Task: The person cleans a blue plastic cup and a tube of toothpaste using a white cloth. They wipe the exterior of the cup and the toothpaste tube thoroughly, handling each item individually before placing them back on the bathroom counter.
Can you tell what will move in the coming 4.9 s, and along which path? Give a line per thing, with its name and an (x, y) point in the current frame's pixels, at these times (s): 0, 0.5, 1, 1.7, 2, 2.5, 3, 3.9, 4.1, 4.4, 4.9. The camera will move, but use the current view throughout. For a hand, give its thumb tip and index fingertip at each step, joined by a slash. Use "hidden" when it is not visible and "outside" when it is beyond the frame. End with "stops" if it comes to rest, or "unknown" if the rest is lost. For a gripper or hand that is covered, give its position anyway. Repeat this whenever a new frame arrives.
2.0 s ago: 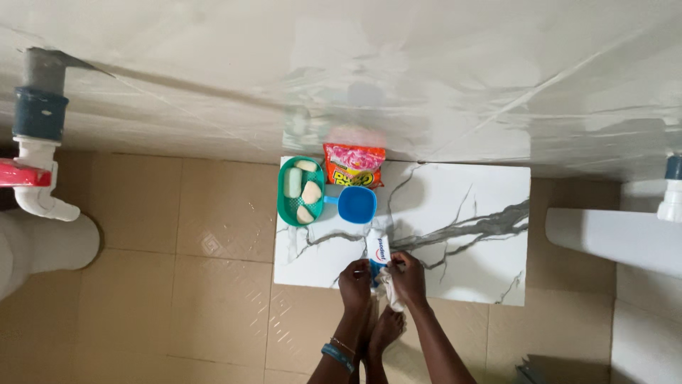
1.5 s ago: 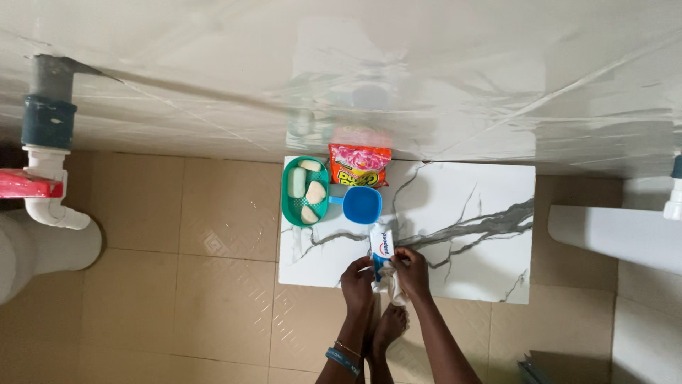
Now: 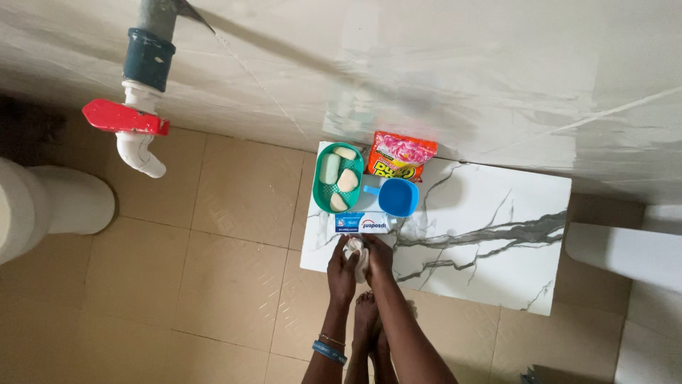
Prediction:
white cloth: (357, 256) (360, 271) (352, 265) (329, 367) outside outside outside outside outside outside outside
left hand: (356, 253)/(346, 235) (347, 254)/(351, 244) (360, 270)/(353, 253) (338, 367)/(309, 318) outside outside outside unknown
right hand: (363, 238)/(360, 232) (368, 250)/(366, 242) (363, 255)/(353, 254) (331, 329)/(319, 302) outside/(351, 373) outside outside outside outside outside outside

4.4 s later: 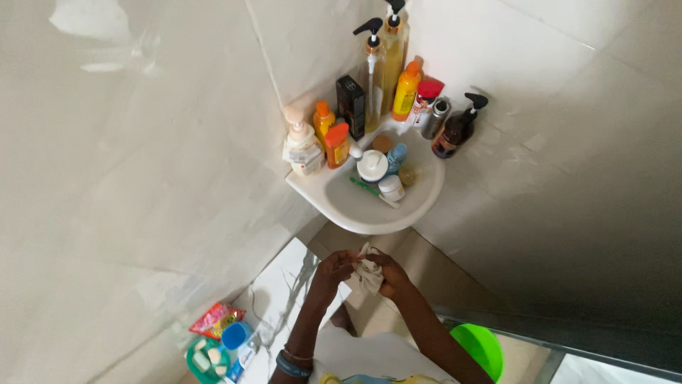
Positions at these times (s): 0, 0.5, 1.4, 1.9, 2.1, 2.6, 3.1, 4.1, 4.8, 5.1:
white cloth: (368, 270) (362, 254) (424, 181) (427, 177) (428, 176) (427, 173) (416, 132) (352, 141) (316, 177) (316, 191)
light blue mouthwash bottle: (395, 158) (395, 158) (394, 160) (395, 163) (394, 160) (394, 145) (380, 139) (340, 167) (316, 188) (315, 189)
left hand: (350, 266)/(354, 255) (346, 245)/(349, 238) (403, 152)/(400, 119) (403, 153)/(414, 123) (404, 151)/(414, 122) (411, 126)/(399, 91) (396, 105)/(389, 96) (310, 128)/(331, 124) (282, 165)/(307, 161) (269, 162)/(298, 157)
right hand: (365, 256)/(362, 250) (361, 238)/(357, 235) (426, 166)/(426, 164) (425, 165)/(424, 164) (427, 166)/(424, 164) (427, 161)/(423, 160) (418, 108)/(408, 105) (349, 144)/(345, 120) (312, 178)/(301, 167) (311, 196)/(302, 187)

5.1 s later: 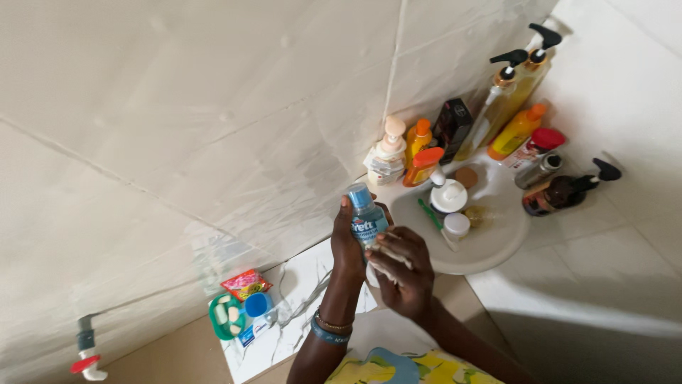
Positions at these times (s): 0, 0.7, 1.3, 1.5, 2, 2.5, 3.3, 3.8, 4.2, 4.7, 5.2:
white cloth: (384, 259) (388, 237) (375, 266) (398, 284) (390, 262) (384, 249) (362, 254) (374, 252) (385, 246) (384, 242) (386, 236)
light blue mouthwash bottle: (369, 224) (360, 224) (355, 225) (353, 230) (355, 232) (351, 234) (344, 230) (349, 233) (353, 237) (355, 239) (363, 241)
left hand: (340, 199)/(371, 200) (366, 213)/(367, 205) (344, 207)/(355, 201) (331, 206)/(350, 201) (331, 205)/(354, 206) (325, 210)/(348, 213) (319, 210)/(333, 207) (332, 212)/(341, 208) (344, 214)/(349, 209) (346, 214)/(353, 210) (335, 213)/(362, 212)
right hand: (375, 260)/(370, 250) (362, 260)/(382, 210) (369, 287)/(360, 286) (387, 300)/(389, 294) (385, 265)/(381, 243) (380, 254)/(376, 243) (361, 274)/(351, 267) (375, 265)/(368, 253) (379, 248)/(374, 235) (372, 239)/(368, 229) (375, 235)/(371, 225)

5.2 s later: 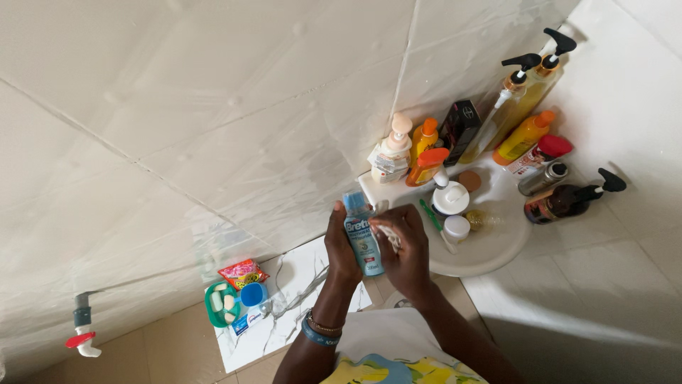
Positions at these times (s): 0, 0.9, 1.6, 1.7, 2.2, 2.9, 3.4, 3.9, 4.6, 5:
white cloth: (387, 230) (378, 232) (389, 242) (388, 239) (386, 249) (374, 232) (377, 230) (394, 210) (348, 239) (358, 233)
light blue mouthwash bottle: (362, 235) (360, 232) (354, 235) (353, 236) (355, 235) (354, 233) (356, 237) (358, 240) (345, 232) (344, 233)
left hand: (336, 205)/(363, 205) (340, 202)/(363, 207) (342, 219)/(353, 209) (341, 225)/(353, 210) (331, 206)/(343, 218) (336, 206)/(363, 212) (366, 216)/(366, 216) (347, 207)/(365, 210) (336, 203)/(352, 208) (328, 203)/(349, 205)
right hand: (376, 229)/(372, 219) (367, 233)/(365, 224) (375, 237)/(377, 231) (376, 236)/(378, 229) (375, 244)/(380, 232) (366, 241)/(368, 224) (370, 229)/(370, 214) (388, 220)/(398, 202) (360, 246)/(341, 235) (370, 244)/(356, 223)

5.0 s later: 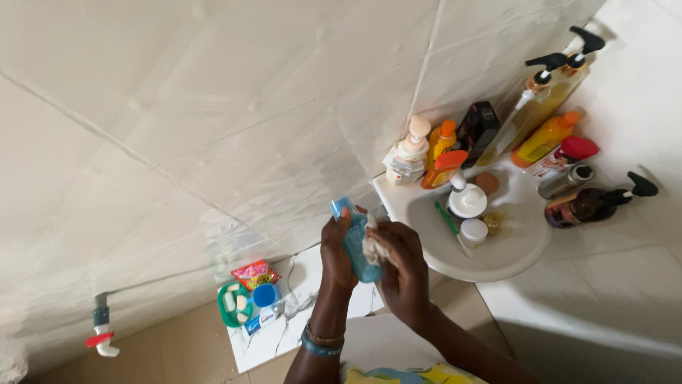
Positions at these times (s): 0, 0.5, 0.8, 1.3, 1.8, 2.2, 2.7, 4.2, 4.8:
white cloth: (373, 243) (364, 233) (356, 250) (354, 251) (357, 255) (371, 246) (376, 237) (367, 235) (371, 257)
light blue mouthwash bottle: (358, 242) (355, 241) (335, 232) (322, 235) (324, 235) (333, 239) (350, 239) (352, 243) (349, 235)
left hand: (342, 211)/(362, 213) (344, 211)/(362, 214) (316, 212)/(337, 210) (297, 220)/(319, 214) (296, 220)/(319, 215) (303, 218)/(325, 214) (336, 219)/(351, 215) (317, 219)/(351, 216) (318, 221)/(346, 220)
right hand: (385, 254)/(371, 232) (373, 248)/(362, 230) (362, 260)/(353, 247) (351, 260)/(348, 248) (345, 267)/(344, 257) (360, 254)/(362, 242) (365, 242)/(368, 231) (365, 248)/(362, 238) (357, 270)/(355, 260)

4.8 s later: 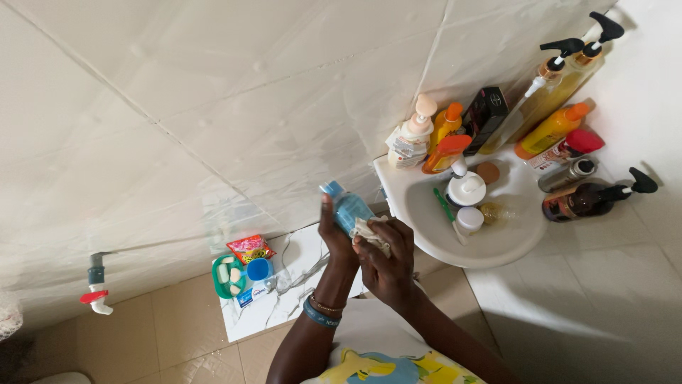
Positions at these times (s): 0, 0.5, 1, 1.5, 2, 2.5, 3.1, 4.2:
white cloth: (372, 235) (382, 211) (387, 210) (389, 216) (407, 216) (376, 223) (365, 231) (382, 229)
light blue mouthwash bottle: (351, 212) (364, 218) (370, 223) (376, 228) (380, 231) (364, 220) (347, 217) (349, 223)
left hand: (321, 196)/(349, 198) (344, 193)/(369, 198) (351, 197)/(374, 204) (353, 196)/(379, 205) (360, 196)/(383, 203) (347, 195)/(370, 203) (314, 195)/(350, 201) (319, 201)/(350, 200)
right hand: (357, 247)/(356, 236) (371, 218)/(371, 206) (380, 212)/(377, 199) (387, 209)/(382, 203) (384, 210)/(391, 206) (373, 234)/(375, 225) (364, 245)/(364, 238) (375, 237)/(378, 228)

